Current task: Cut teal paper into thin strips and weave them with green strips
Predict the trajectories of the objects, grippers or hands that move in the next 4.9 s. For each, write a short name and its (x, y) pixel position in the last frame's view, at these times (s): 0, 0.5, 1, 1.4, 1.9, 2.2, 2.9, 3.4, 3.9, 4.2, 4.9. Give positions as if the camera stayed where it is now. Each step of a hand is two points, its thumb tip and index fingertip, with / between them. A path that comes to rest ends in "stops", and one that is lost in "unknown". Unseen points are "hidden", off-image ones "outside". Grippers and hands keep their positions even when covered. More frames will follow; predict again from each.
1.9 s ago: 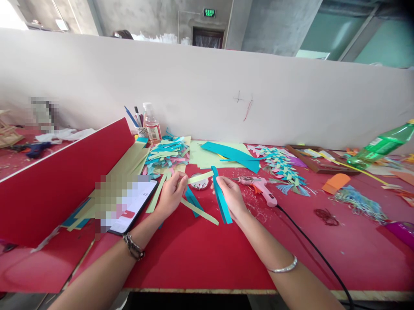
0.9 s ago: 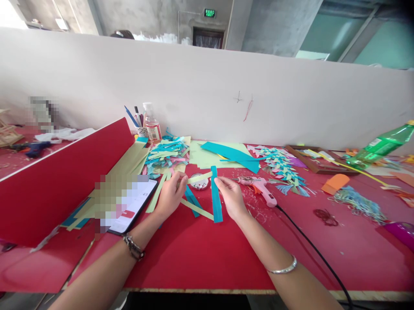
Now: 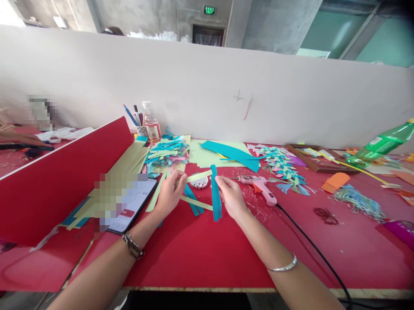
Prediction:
folded light green paper strip: (199, 176) (198, 177) (204, 178) (210, 184) (217, 178) (218, 177) (212, 179) (216, 176) stops
folded teal paper strip: (216, 195) (215, 195) (209, 204) (208, 213) (203, 215) (203, 212) (219, 220) (219, 213) stops
left hand: (185, 176)/(185, 183) (186, 177)/(185, 183) (188, 178)/(188, 185) (197, 185)/(194, 191) (195, 183)/(193, 190) (193, 181)/(191, 189) (204, 198)/(205, 195) (204, 198)/(205, 190) (205, 193)/(205, 198) (204, 195)/(204, 199) (204, 196)/(207, 186)
right hand: (217, 178)/(214, 183) (215, 179)/(210, 179) (204, 188)/(200, 189) (202, 189)/(198, 193) (223, 175)/(220, 186) (223, 174)/(220, 184) (207, 187)/(205, 184) (209, 184)/(208, 183) (208, 185)/(210, 181) (207, 185)/(210, 183) (207, 185)/(207, 185)

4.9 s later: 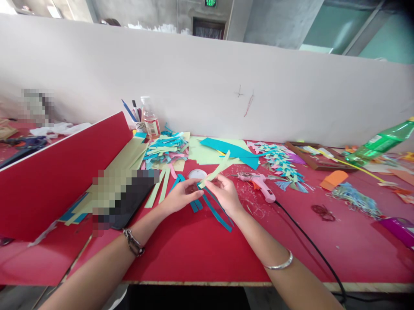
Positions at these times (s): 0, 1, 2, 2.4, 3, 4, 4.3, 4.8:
folded light green paper strip: (217, 171) (214, 170) (211, 206) (214, 213) (225, 178) (219, 173) (209, 176) (208, 172)
folded teal paper strip: (217, 212) (212, 202) (203, 190) (203, 192) (207, 195) (208, 193) (207, 192) (210, 202)
left hand: (203, 192)/(206, 183) (202, 189)/(204, 177) (203, 191)/(206, 183) (202, 189)/(204, 186) (202, 190)/(201, 190) (201, 186)/(201, 179) (199, 185)/(199, 177) (198, 183)/(197, 176)
right hand: (206, 182)/(206, 182) (204, 185)/(202, 185) (205, 187)/(206, 190) (204, 187)/(202, 189) (209, 181)/(209, 179) (211, 179)/(215, 170) (214, 174)/(215, 177) (209, 179)/(203, 181)

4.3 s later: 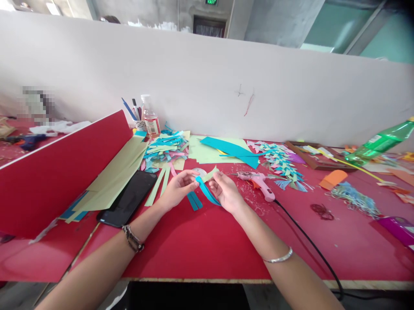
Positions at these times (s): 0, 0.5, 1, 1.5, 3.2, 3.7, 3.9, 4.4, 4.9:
folded light green paper strip: (210, 175) (209, 171) (225, 171) (221, 171) (205, 162) (192, 167) (207, 170) (214, 167) (214, 167)
folded teal paper strip: (207, 191) (210, 201) (210, 213) (205, 211) (201, 201) (208, 197) (204, 202) (207, 208) (209, 214)
folded teal paper strip: (194, 201) (194, 201) (194, 201) (194, 201) (191, 195) (200, 179) (195, 186) (204, 170) (212, 166)
left hand: (200, 184)/(200, 176) (198, 182)/(197, 175) (203, 187)/(199, 193) (202, 185)/(198, 192) (191, 176)/(191, 184) (187, 172)/(193, 178) (190, 174)/(196, 182) (193, 178)/(193, 188) (197, 183)/(199, 190)
right hand: (214, 173)/(215, 175) (209, 178)/(203, 180) (208, 178)/(208, 181) (208, 178)/(206, 181) (195, 195)/(190, 186) (202, 184)/(202, 183) (199, 190)/(198, 188) (199, 189)/(201, 186) (204, 182)/(200, 175)

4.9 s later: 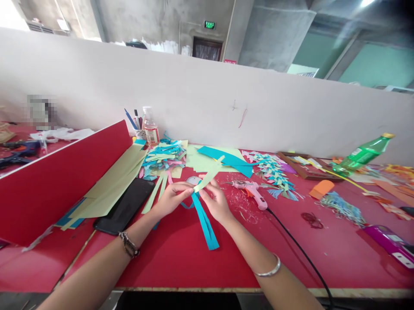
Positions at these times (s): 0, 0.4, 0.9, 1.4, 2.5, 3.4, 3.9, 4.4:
folded light green paper strip: (210, 176) (218, 169) (203, 170) (206, 184) (207, 197) (216, 219) (217, 220) (214, 216)
folded teal paper strip: (204, 221) (196, 204) (192, 209) (180, 217) (176, 226) (178, 238) (180, 247) (181, 244)
folded teal paper strip: (208, 175) (209, 190) (224, 197) (229, 202) (229, 192) (219, 192) (216, 192) (214, 186)
left hand: (193, 191)/(196, 198) (191, 182)/(193, 182) (183, 181)/(185, 183) (185, 189)/(188, 188) (190, 194)/(190, 194) (198, 210)/(200, 212) (202, 216)/(203, 218) (201, 214)/(202, 214)
right hand: (201, 190)/(197, 184) (216, 174)/(209, 175) (220, 182)/(216, 180) (227, 185)/(222, 182) (242, 181)/(242, 181) (229, 185)/(229, 186) (222, 190)/(222, 189) (208, 201)/(212, 197)

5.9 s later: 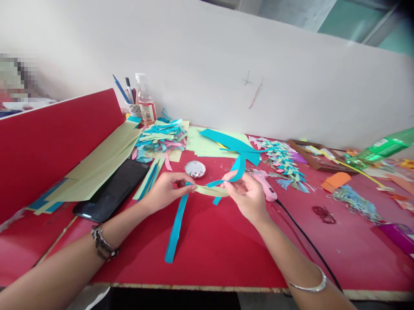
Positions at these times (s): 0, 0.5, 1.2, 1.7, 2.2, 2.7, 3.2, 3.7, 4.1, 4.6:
folded light green paper strip: (212, 191) (211, 188) (212, 196) (207, 191) (211, 188) (206, 176) (215, 178) (211, 180) (217, 185) (221, 192)
folded teal paper strip: (177, 226) (177, 224) (180, 225) (182, 223) (183, 214) (184, 210) (184, 213) (185, 215) (185, 215) (185, 220)
folded teal paper strip: (233, 175) (238, 172) (228, 172) (205, 172) (202, 176) (203, 171) (205, 169) (207, 173) (209, 175) (211, 177)
left hand: (196, 186)/(195, 189) (194, 185)/(193, 187) (195, 189)/(195, 190) (194, 188)/(195, 187) (191, 178)/(190, 179) (188, 173)/(187, 176) (190, 175)/(187, 178) (192, 177)/(189, 181) (191, 178)/(189, 181) (194, 181)/(192, 183)
right hand: (226, 183)/(227, 182) (227, 186)/(227, 185) (219, 186)/(218, 187) (213, 191)/(214, 188) (228, 187)/(234, 200) (223, 177)/(216, 180) (218, 181)/(211, 184) (233, 169)/(221, 175) (235, 173)/(221, 182) (216, 183)/(216, 175)

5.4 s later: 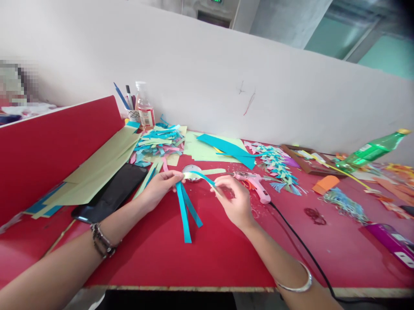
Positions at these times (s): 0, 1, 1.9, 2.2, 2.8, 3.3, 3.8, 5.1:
folded light green paper strip: (208, 172) (196, 166) (199, 170) (206, 179) (210, 178) (207, 176) (202, 167) (212, 176)
folded teal paper strip: (184, 214) (188, 204) (194, 209) (197, 214) (199, 236) (205, 230) (203, 231) (205, 234)
folded teal paper strip: (204, 178) (202, 186) (208, 183) (210, 194) (206, 192) (209, 194) (201, 194) (209, 196)
left hand: (184, 175)/(184, 182) (178, 170)/(179, 175) (186, 176)/(186, 181) (189, 178)/(191, 184) (194, 193)/(198, 195) (195, 187)/(194, 196) (195, 185)/(193, 195) (199, 195)/(196, 201)
right hand: (216, 188)/(217, 188) (215, 193)/(215, 195) (217, 195)/(218, 195) (212, 202)/(211, 202) (215, 195)/(210, 193) (212, 203)/(205, 201) (211, 206)/(205, 206) (206, 191)/(201, 190)

